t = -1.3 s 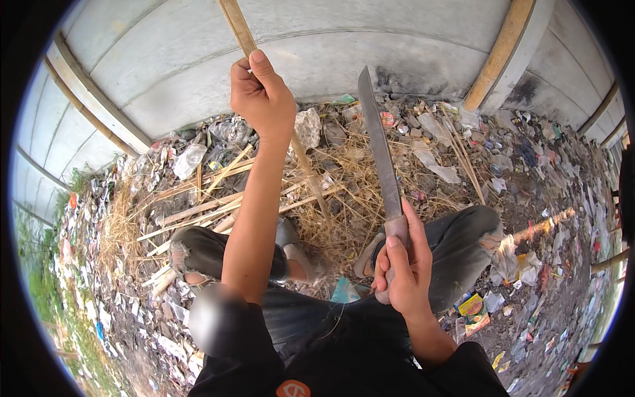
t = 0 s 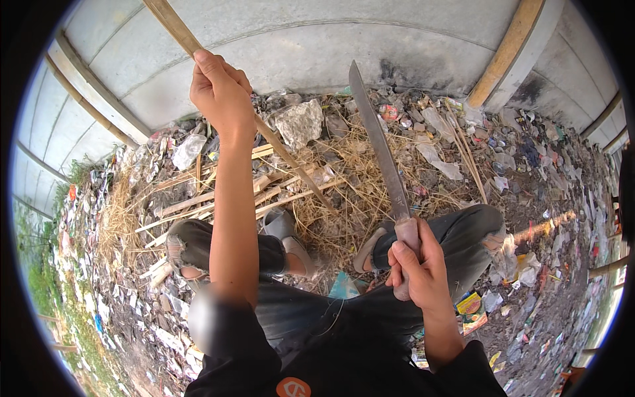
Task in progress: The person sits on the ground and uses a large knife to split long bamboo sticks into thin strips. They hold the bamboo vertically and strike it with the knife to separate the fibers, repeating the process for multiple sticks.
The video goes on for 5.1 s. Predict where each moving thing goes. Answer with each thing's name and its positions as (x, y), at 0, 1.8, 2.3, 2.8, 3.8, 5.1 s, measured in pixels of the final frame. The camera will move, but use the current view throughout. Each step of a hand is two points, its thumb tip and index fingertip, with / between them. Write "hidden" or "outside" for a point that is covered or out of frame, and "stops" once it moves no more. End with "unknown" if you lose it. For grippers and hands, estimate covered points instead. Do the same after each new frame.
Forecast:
large knife with wooden handle: (390, 179) (513, 136) (471, 151) (522, 136) (428, 141) (502, 133)
thin bamboo strip: (250, 114) (267, 115) (284, 104) (269, 107) (312, 99) (326, 83)
left hand: (200, 52)/(228, 73) (217, 55)/(246, 76) (242, 46)/(270, 71) (221, 50)/(243, 72) (260, 40)/(283, 77) (276, 60)/(310, 81)
right hand: (397, 244)/(396, 223) (476, 203)/(454, 158) (438, 212)/(404, 195) (502, 198)/(449, 197) (438, 195)/(417, 212) (480, 200)/(453, 218)

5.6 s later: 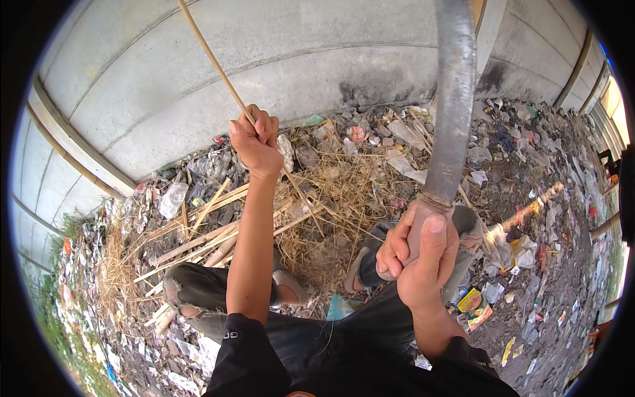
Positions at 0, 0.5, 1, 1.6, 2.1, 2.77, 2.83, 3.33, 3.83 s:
large knife with wooden handle: (449, 144) (461, 147) (395, 155) (354, 206) (342, 216) (283, 215) (269, 221) (367, 195) (431, 147)
thin bamboo strip: (258, 131) (241, 133) (239, 142) (203, 146) (153, 167) (426, 84) (416, 86) (480, 168) (480, 168)
left hand: (223, 121)/(257, 131) (191, 123)/(233, 143) (203, 115)/(229, 147) (134, 119)/(171, 145) (27, 194)/(51, 202) (368, 66)/(362, 68) (392, 70)/(374, 72) (240, 115)/(236, 114) (256, 254)/(252, 247)
right hand: (440, 213)/(404, 231) (448, 213)/(426, 231) (394, 225)/(388, 236) (354, 263)/(359, 269) (347, 256)/(350, 266) (313, 285)/(319, 299) (311, 288)/(317, 301) (367, 237)/(365, 247) (432, 169)/(434, 177)

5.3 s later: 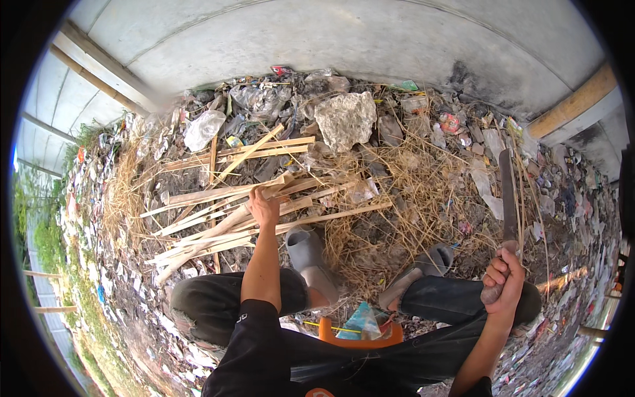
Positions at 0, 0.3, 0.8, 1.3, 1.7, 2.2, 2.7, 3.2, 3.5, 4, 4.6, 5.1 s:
large knife with wooden handle: (510, 220) (508, 219) (510, 216) (517, 227) (514, 230) (509, 226) (505, 228) (492, 217) (488, 215) (481, 217) (477, 217) (482, 222)
thick round bamboo pole: (226, 224) (229, 226) (257, 211) (253, 236) (279, 205) (226, 220) (235, 263) stops
wide split bamboo slat: (220, 194) (220, 194) (220, 194) (220, 194) (220, 194) (220, 194) (220, 194) (220, 194) (220, 194) (220, 194) (264, 173) (276, 150)
left hand: (272, 199)/(260, 187) (273, 206)/(261, 192) (282, 208)/(287, 173) (281, 213)/(285, 181) (327, 165)/(317, 138) (260, 202)/(252, 184) (233, 240)/(229, 231) (310, 199)/(310, 185) (314, 188)/(314, 170) (310, 186)/(312, 174) (298, 179)/(298, 175) (277, 142)/(277, 141)
right hand: (507, 250)/(503, 251) (506, 249)/(500, 252) (504, 252)/(503, 256) (506, 257)/(503, 262) (505, 258)/(500, 264) (501, 256)/(499, 261) (499, 258)/(497, 264) (489, 251)/(487, 261) (487, 251)/(485, 260) (481, 253)/(479, 263) (479, 254)/(478, 264) (476, 257)/(475, 267)

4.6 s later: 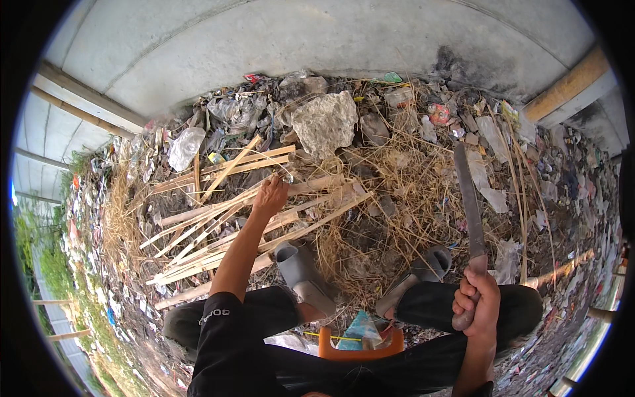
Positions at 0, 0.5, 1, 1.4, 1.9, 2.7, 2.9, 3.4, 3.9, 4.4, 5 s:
large knife with wooden handle: (473, 228) (478, 236) (491, 242) (488, 242) (590, 279) hidden (608, 279) (557, 216) (386, 213) (375, 208) hidden
wide split bamboo slat: (233, 203) (227, 171) (120, 129) (320, 146) (409, 188) (199, 35) (219, 23) (259, 2) (268, 39) (286, 1) (267, 8)
left hand: (285, 189)/(285, 185) (245, 166)/(248, 162) unknown
right hand: (475, 270)/(474, 280) (471, 274)/(470, 284) (475, 281)/(473, 282) (449, 316)/(449, 315) (544, 350)/(516, 344) unknown

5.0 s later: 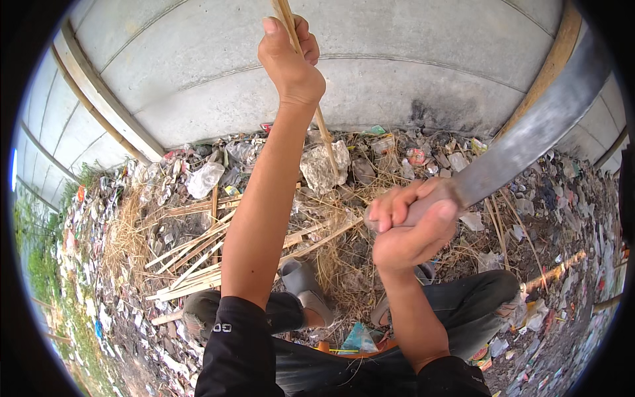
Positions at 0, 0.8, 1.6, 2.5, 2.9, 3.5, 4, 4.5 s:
large knife with wooden handle: (511, 154) (345, 178) (362, 145) (411, 154) (558, 124) (479, 108) (447, 112) (413, 165)
wide split bamboo slat: (308, 84) (315, 86) (308, 56) (285, 49) (310, 57) (282, 47) (281, 54) (325, 62)
left hand: (253, 20)/(305, 36) (288, 10)/(309, 33) outside outside outside outside outside outside
right hand: (424, 198)/(396, 201) (348, 216)/(348, 228) (357, 209)/(357, 220) (416, 185)/(401, 212) (553, 180)/(477, 170) (468, 153)/(433, 174) (450, 149)/(429, 181) (412, 198)/(404, 224)

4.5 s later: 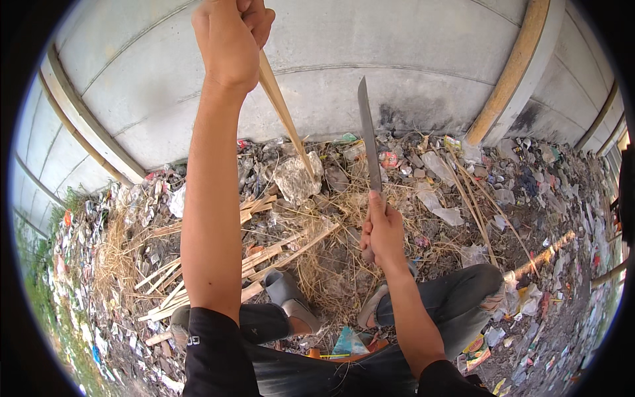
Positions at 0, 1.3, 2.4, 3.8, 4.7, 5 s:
large knife with wooden handle: (373, 167) (334, 131) (315, 198) (331, 209) (367, 171) (368, 171)
wide split bamboo slat: (268, 79) (267, 71) (240, 71) (135, 138) (229, 84) (240, 79)
left hand: outside/(241, 22) outside/(243, 17) outside/(218, 26) unknown
right hand: (375, 199)/(371, 225) (337, 180)/(332, 200) (319, 226)/(322, 241) (334, 226)/(332, 247) (366, 190)/(356, 207) (366, 191)/(355, 209)

